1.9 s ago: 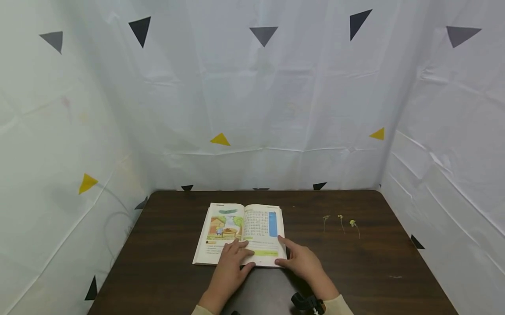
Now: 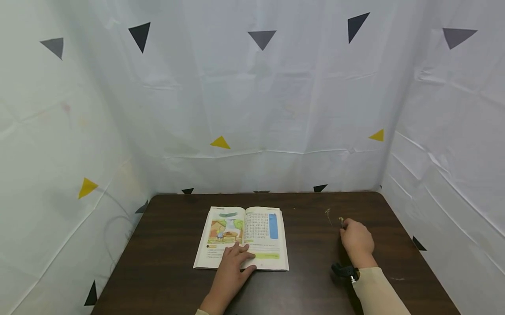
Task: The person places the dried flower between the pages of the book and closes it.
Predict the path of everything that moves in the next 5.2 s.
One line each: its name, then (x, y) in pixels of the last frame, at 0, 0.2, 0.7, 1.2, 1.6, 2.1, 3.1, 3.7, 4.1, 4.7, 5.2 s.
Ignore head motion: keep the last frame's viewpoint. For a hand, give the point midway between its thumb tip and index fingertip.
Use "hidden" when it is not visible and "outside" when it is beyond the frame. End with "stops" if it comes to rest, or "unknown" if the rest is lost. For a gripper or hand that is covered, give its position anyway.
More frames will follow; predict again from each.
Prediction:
small dried flower: (342, 222) (341, 223) (337, 222) (337, 222) (328, 218) (286, 224) (245, 225) (245, 226) stops
right hand: (340, 224) (340, 226) (339, 229) (338, 229) (329, 229) (290, 230) (253, 231) (252, 231) (251, 232) (260, 239) (274, 248)

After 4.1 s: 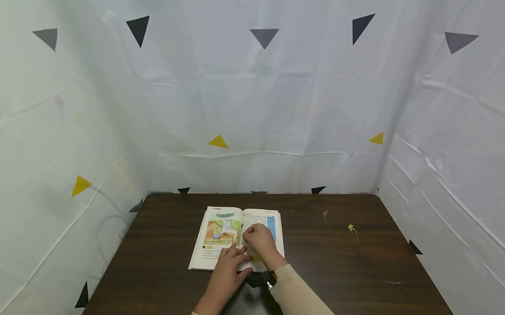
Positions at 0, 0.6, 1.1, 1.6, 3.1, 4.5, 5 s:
right hand: (249, 233) (257, 241) (271, 250) stops

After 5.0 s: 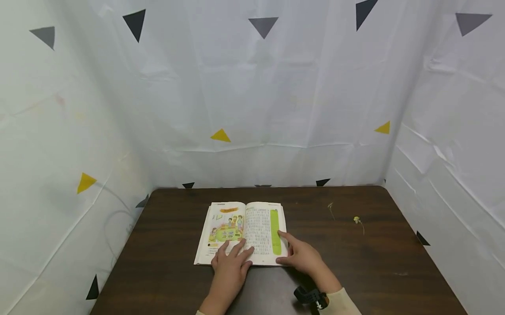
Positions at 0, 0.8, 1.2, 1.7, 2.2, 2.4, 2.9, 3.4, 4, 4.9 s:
thin dried flower sprig: (331, 210) (331, 210) (331, 210) (331, 210) (333, 212) (333, 214) (330, 215) (326, 216) (326, 215) (317, 217)
right hand: (277, 242) (296, 237) (322, 224) (328, 214) (330, 216) (331, 217) (331, 222) (328, 224) (328, 219) (320, 221)

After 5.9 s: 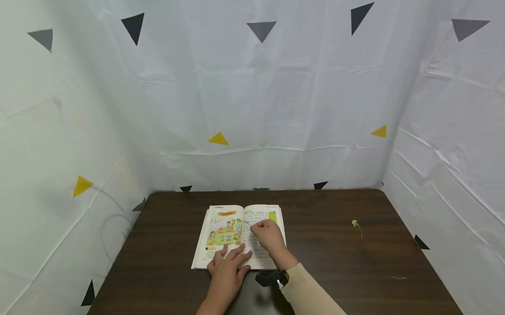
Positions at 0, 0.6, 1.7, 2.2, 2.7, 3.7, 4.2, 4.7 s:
left hand: (252, 255) (253, 255) (252, 255) (252, 255) (252, 255) (247, 253) (229, 244) (241, 250)
right hand: (255, 227) (252, 227) (269, 239) (274, 247) stops

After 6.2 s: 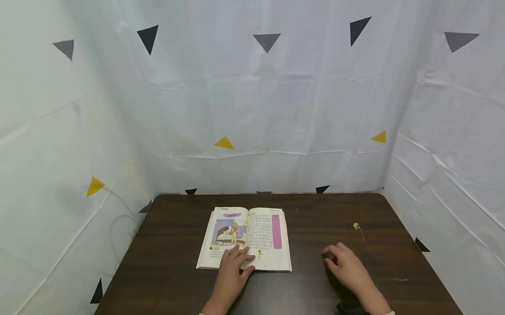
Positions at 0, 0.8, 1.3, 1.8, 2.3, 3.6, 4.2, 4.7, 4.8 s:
dried flower with large yellow head: (359, 229) (359, 229) (361, 232) (358, 232) (358, 233) (272, 229) (259, 227) (253, 230) (248, 228)
right hand: (322, 252) (360, 233) (360, 233) (360, 235) (357, 235) (277, 227) (262, 226) (254, 234) (253, 234)

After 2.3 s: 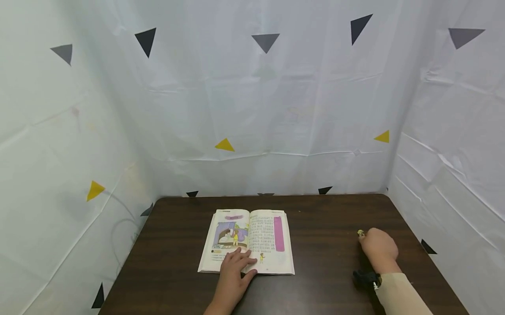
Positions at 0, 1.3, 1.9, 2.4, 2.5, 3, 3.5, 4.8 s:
illustrated textbook: (248, 242) (248, 242) (248, 242) (248, 242) (248, 242) (248, 242) (248, 241) (261, 239)
dried flower with large yellow head: (362, 234) (274, 232) (260, 229) (254, 232) (249, 231) (249, 231) (249, 231) hidden
left hand: (259, 261) (259, 261) (259, 260) (259, 262) (259, 262) (250, 253) (217, 249) (259, 239)
right hand: (360, 237) (279, 229) (263, 229) (256, 236) (255, 237) (253, 237) (255, 237) (276, 223)

